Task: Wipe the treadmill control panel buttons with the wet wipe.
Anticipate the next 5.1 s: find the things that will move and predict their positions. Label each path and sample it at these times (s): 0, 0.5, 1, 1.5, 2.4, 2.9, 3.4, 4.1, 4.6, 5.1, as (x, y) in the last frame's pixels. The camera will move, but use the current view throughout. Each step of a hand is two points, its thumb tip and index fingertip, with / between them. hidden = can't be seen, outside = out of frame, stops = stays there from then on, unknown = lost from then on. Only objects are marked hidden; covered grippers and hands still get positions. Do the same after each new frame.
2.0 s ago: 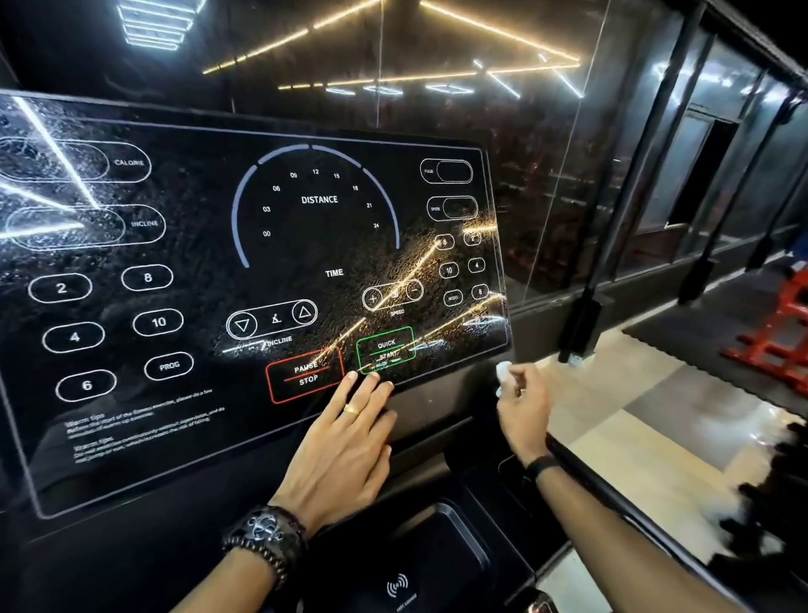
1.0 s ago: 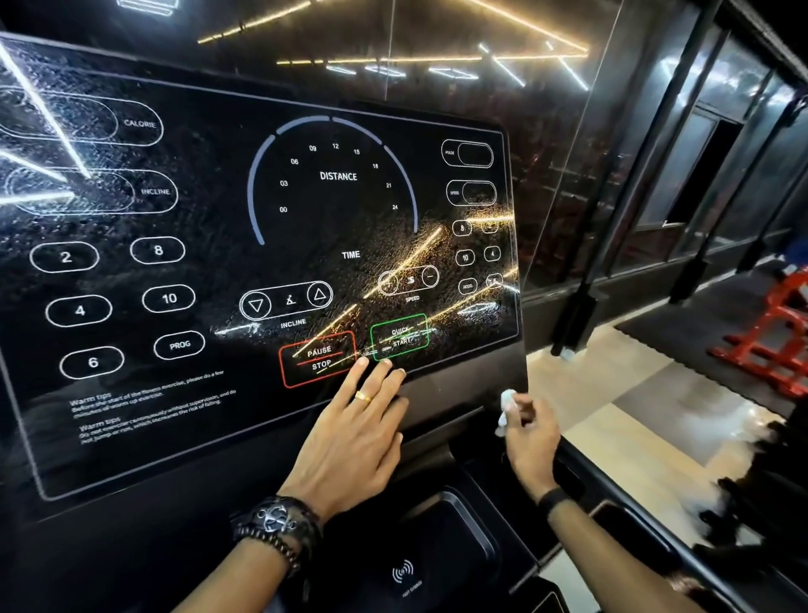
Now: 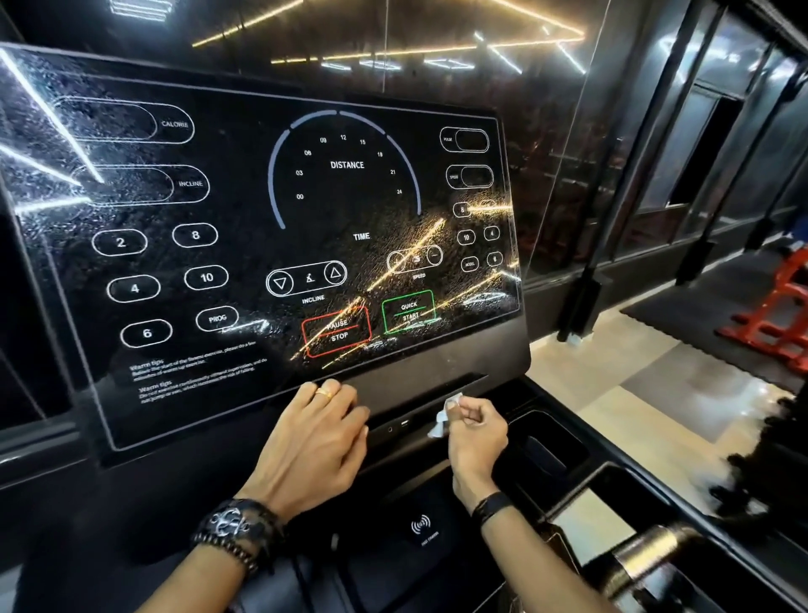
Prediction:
crumpled white wet wipe: (444, 416) (373, 452) (399, 442) (421, 434) (439, 372) (448, 365) (367, 395) (349, 389) (381, 399) (393, 393)
left hand: (365, 426)/(357, 425) (312, 461)/(312, 455) (279, 480)/(290, 453) (211, 461)/(215, 399) (241, 442)/(231, 380) (241, 442)/(232, 381) stops
right hand: (452, 403)/(455, 403) (378, 440)/(382, 441) (282, 499)/(280, 510) (428, 420)/(430, 419) (448, 373)/(448, 371) (452, 371)/(452, 368) (379, 396)/(379, 399) (352, 405)/(343, 402) (391, 406)/(387, 404) (394, 409)/(391, 404)

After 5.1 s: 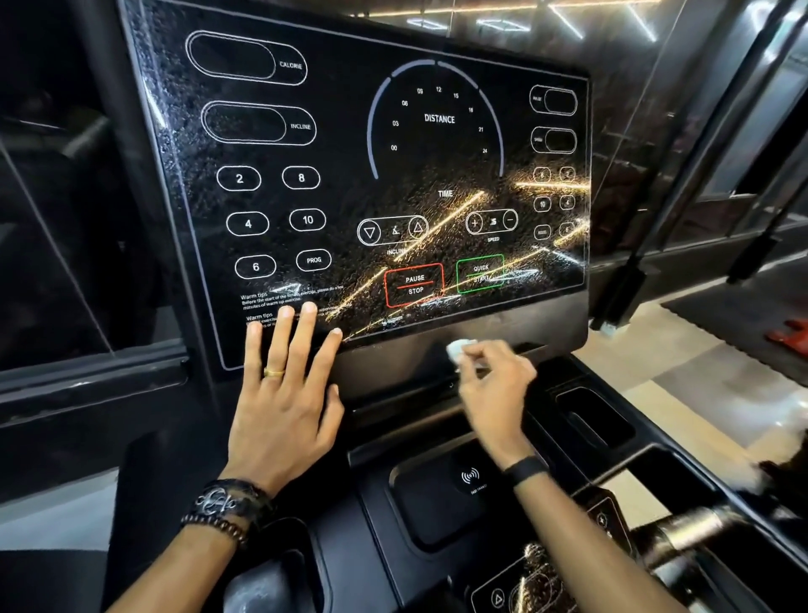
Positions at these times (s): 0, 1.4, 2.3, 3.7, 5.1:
crumpled white wet wipe: (458, 351) (411, 336) (247, 380) (450, 402) (268, 438)
left hand: (327, 382)/(323, 325) (300, 399)/(300, 344) (217, 441)/(175, 377) (224, 436)/(220, 381) (206, 441)/(200, 393)
right hand: (458, 367)/(456, 361) (405, 347)/(404, 345) (266, 383)/(246, 379) (454, 394)/(457, 384) (292, 434)/(270, 440)

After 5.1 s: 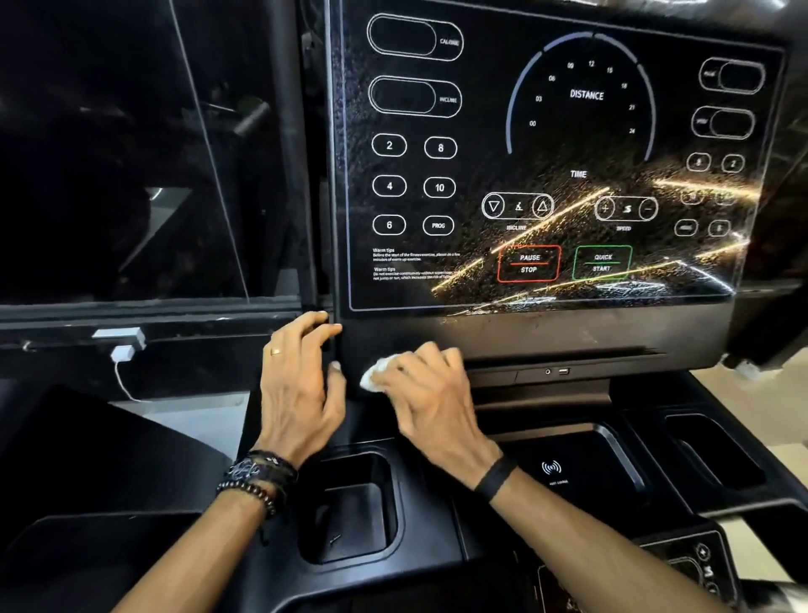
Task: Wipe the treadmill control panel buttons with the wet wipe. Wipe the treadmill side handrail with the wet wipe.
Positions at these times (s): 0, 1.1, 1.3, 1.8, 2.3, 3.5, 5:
crumpled white wet wipe: (375, 375) (641, 341) (586, 345) (531, 349) (639, 340) hidden hidden
left hand: (329, 365)/(330, 325) (466, 373)/(465, 366) (468, 372)/(464, 372) (467, 373)/(459, 375) (478, 389)/(457, 372) unknown
right hand: (395, 378)/(377, 378) (645, 350)/(642, 343) (595, 355)/(586, 351) (542, 349)/(544, 359) (651, 345)/(660, 350) unknown

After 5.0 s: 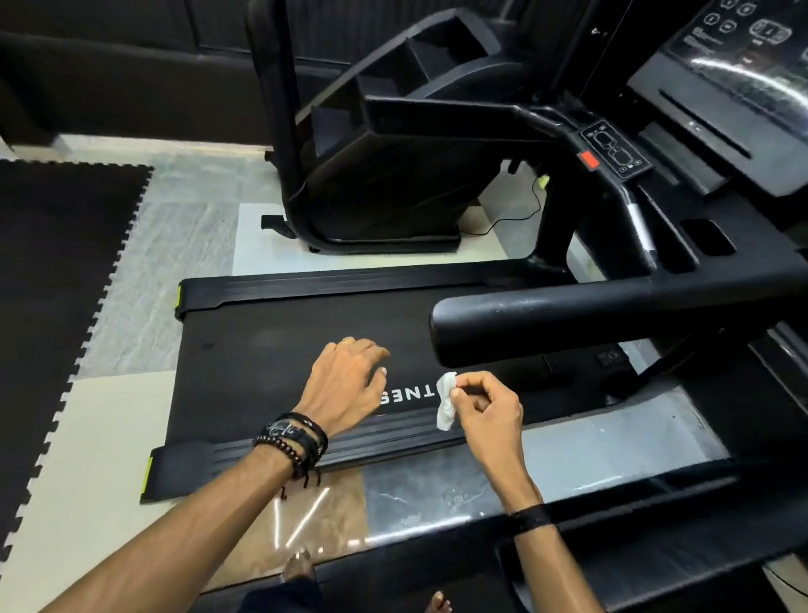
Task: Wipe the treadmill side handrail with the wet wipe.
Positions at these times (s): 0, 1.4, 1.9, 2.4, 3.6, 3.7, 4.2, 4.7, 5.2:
crumpled white wet wipe: (446, 399) (491, 310) (469, 302) (449, 317) (478, 338) (461, 349) (462, 359) (478, 353) (483, 334)
left hand: (381, 369)/(381, 361) (496, 284)/(505, 292) (510, 300)/(521, 308) (519, 334)/(515, 337) (519, 337)/(515, 344) (519, 337)/(515, 343) (534, 329)/(533, 335) (545, 334)/(540, 338) (547, 338)/(543, 338)
right hand: (460, 395)/(453, 390) (492, 322)/(492, 309) (458, 309)/(463, 301) (442, 318)/(446, 314) (475, 339)/(476, 338) (458, 351)/(455, 351) (457, 357)/(453, 360) (473, 352)/(470, 353) (469, 338)/(480, 335)

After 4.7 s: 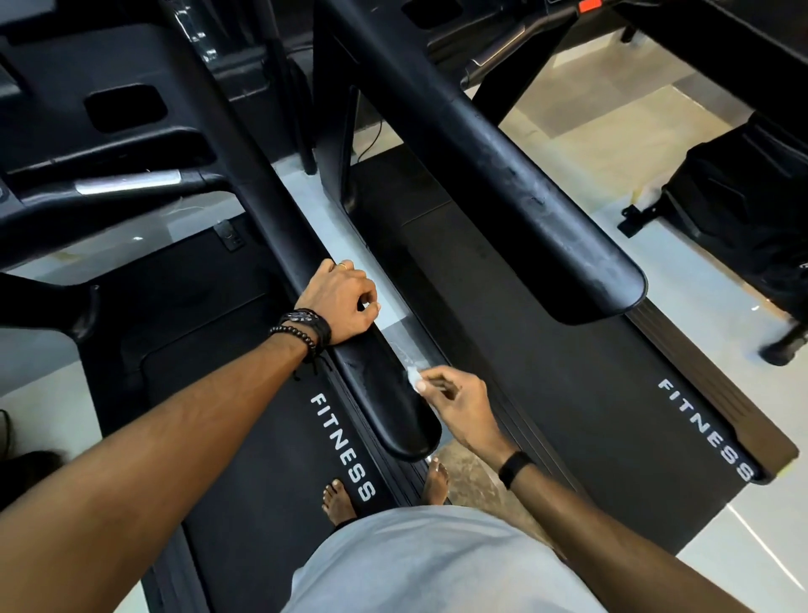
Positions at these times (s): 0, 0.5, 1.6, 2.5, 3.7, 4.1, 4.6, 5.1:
crumpled white wet wipe: (414, 377) (401, 377) (392, 359) (385, 370) (398, 372) (393, 368) (380, 348) (357, 332)
left hand: (378, 302)/(369, 307) (375, 299)/(369, 304) (372, 294)/(367, 304) (372, 295)/(367, 305) (368, 295)/(363, 305) (366, 296)/(362, 305) (366, 293)/(364, 301) (364, 289)/(364, 298)
right hand: (417, 384)/(416, 387) (414, 394)/(405, 380) (396, 370)/(386, 363) (388, 385)/(383, 381) (406, 379)/(400, 377) (400, 372)/(393, 373) (385, 349)/(380, 348) (363, 331)/(363, 334)

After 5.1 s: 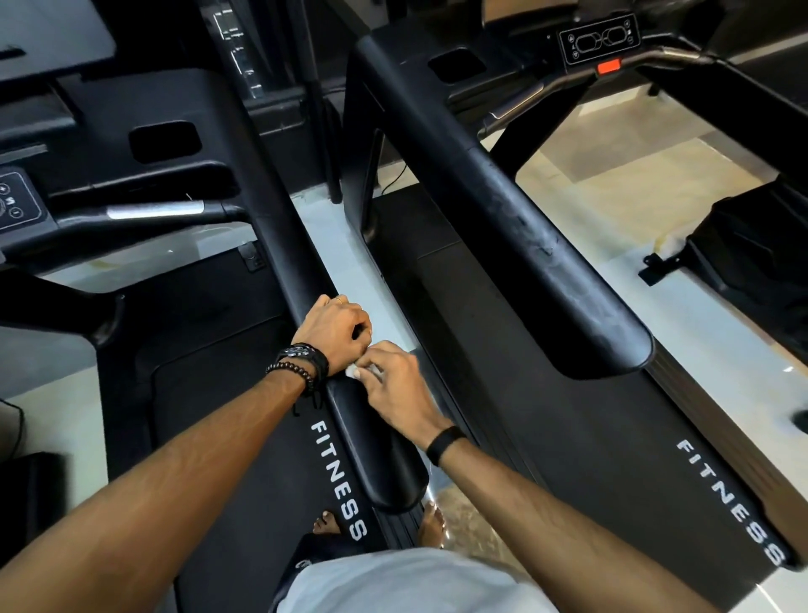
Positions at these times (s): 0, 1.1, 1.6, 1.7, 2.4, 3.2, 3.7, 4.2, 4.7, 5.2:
crumpled white wet wipe: (352, 370) (340, 371) (355, 355) (345, 339) (375, 363) (362, 341) (370, 347) (366, 336) (362, 325) (348, 310)
left hand: (365, 326)/(364, 335) (349, 312)/(344, 314) (352, 303)/(341, 311) (354, 302)/(340, 310) (352, 296)/(335, 303) (352, 293)/(336, 301) (352, 293)/(334, 301) (352, 293)/(337, 302) (350, 293)/(336, 302) (338, 288)/(331, 294)
right hand: (358, 369)/(358, 372) (343, 374)/(341, 373) (360, 359)/(355, 359) (345, 349)/(340, 348) (376, 368)/(373, 374) (364, 346)/(361, 348) (370, 350)/(365, 352) (366, 340)/(368, 345) (363, 330)/(363, 334) (352, 315)/(351, 317)

